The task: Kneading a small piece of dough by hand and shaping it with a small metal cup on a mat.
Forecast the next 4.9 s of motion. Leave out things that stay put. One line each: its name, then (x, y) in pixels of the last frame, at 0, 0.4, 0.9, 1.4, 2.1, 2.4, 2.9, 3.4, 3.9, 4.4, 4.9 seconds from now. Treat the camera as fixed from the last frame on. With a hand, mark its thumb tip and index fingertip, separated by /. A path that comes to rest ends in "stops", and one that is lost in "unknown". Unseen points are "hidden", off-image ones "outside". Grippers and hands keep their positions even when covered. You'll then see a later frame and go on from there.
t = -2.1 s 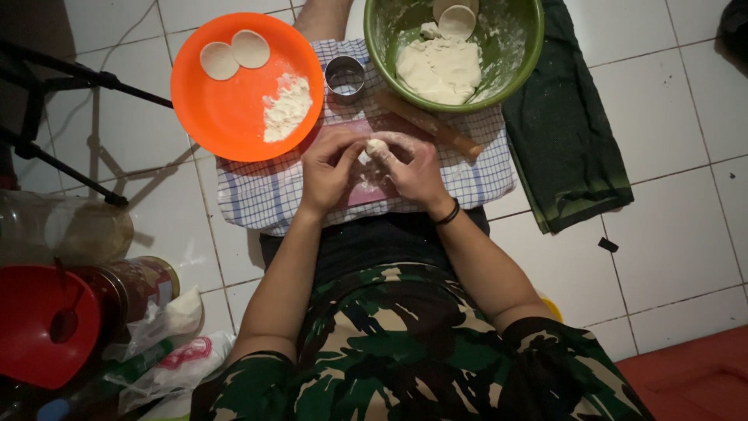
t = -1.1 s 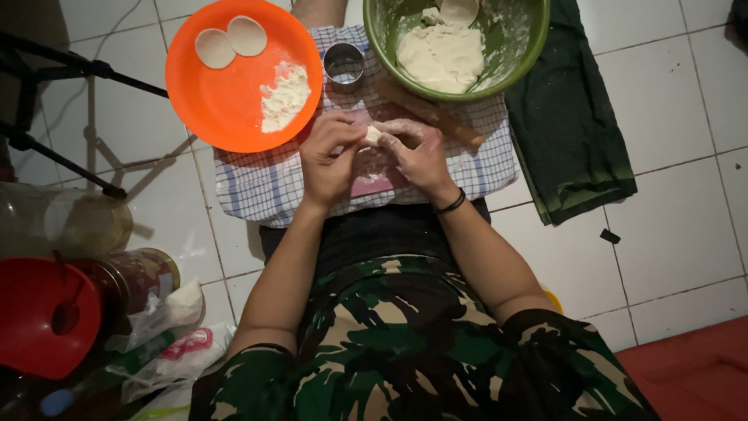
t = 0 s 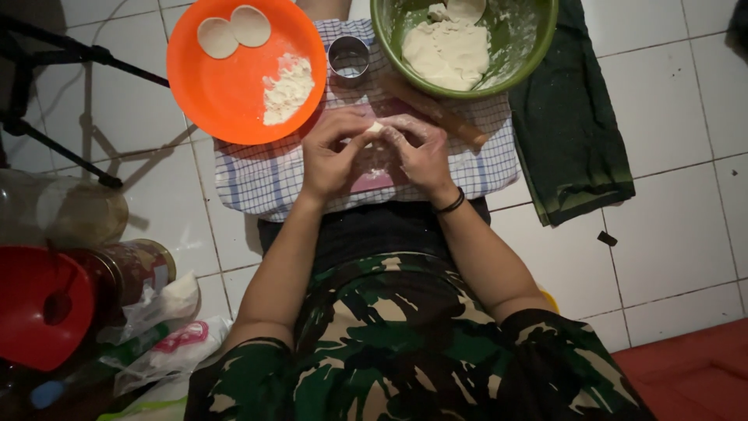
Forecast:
left hand: (378, 133)/(371, 127) (375, 137)/(372, 130) (366, 125)/(364, 117) (364, 128)/(361, 125) (367, 122)/(366, 108) (371, 125)/(363, 107) (377, 136)/(366, 118) (375, 130)/(369, 119) (377, 134)/(382, 128) (375, 133)/(374, 119) (377, 134)/(374, 119)
right hand: (380, 129)/(377, 126) (382, 132)/(378, 129) (376, 132)/(377, 117) (376, 134)/(376, 126) (375, 136)/(376, 122) (371, 132)/(377, 106) (373, 132)/(371, 118) (375, 132)/(376, 116) (381, 125)/(384, 117) (376, 131)/(378, 113) (378, 128)/(377, 117)

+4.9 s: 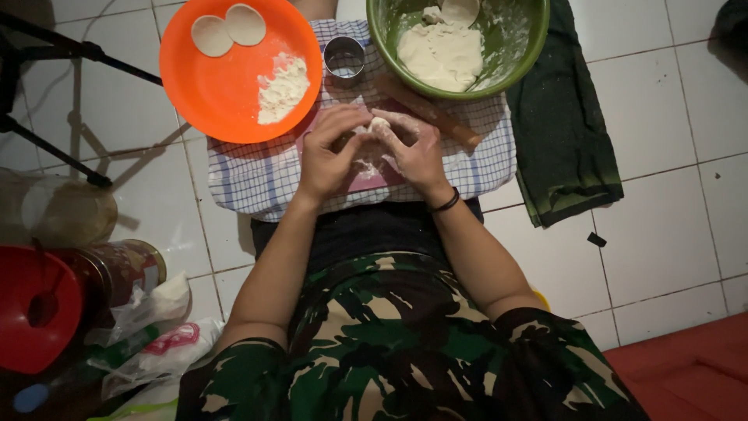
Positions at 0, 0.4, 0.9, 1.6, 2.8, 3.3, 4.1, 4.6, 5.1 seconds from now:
left hand: (372, 133)/(370, 118) (360, 121)/(364, 113) (359, 121)/(363, 114) (358, 119)/(364, 115) (358, 121)/(363, 113) (363, 122)/(365, 113) (374, 131)/(369, 118) (368, 123)/(363, 111) (371, 128)/(363, 102)

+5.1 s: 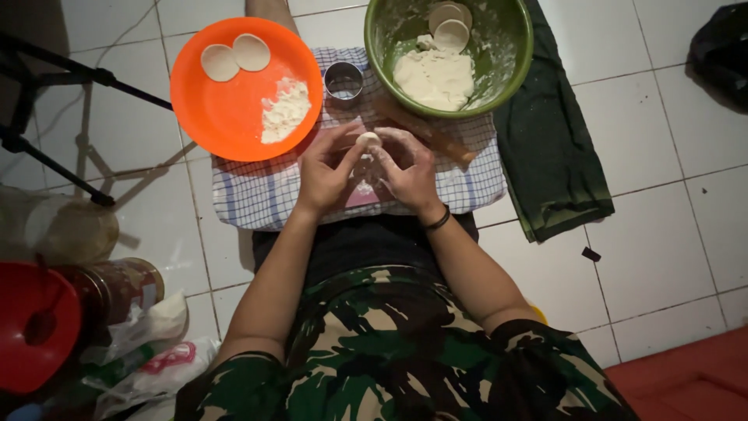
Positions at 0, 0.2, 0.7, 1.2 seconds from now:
right hand: (367, 149)/(372, 132) (365, 152)/(363, 137) (360, 157)/(362, 131) (359, 163)/(357, 137)

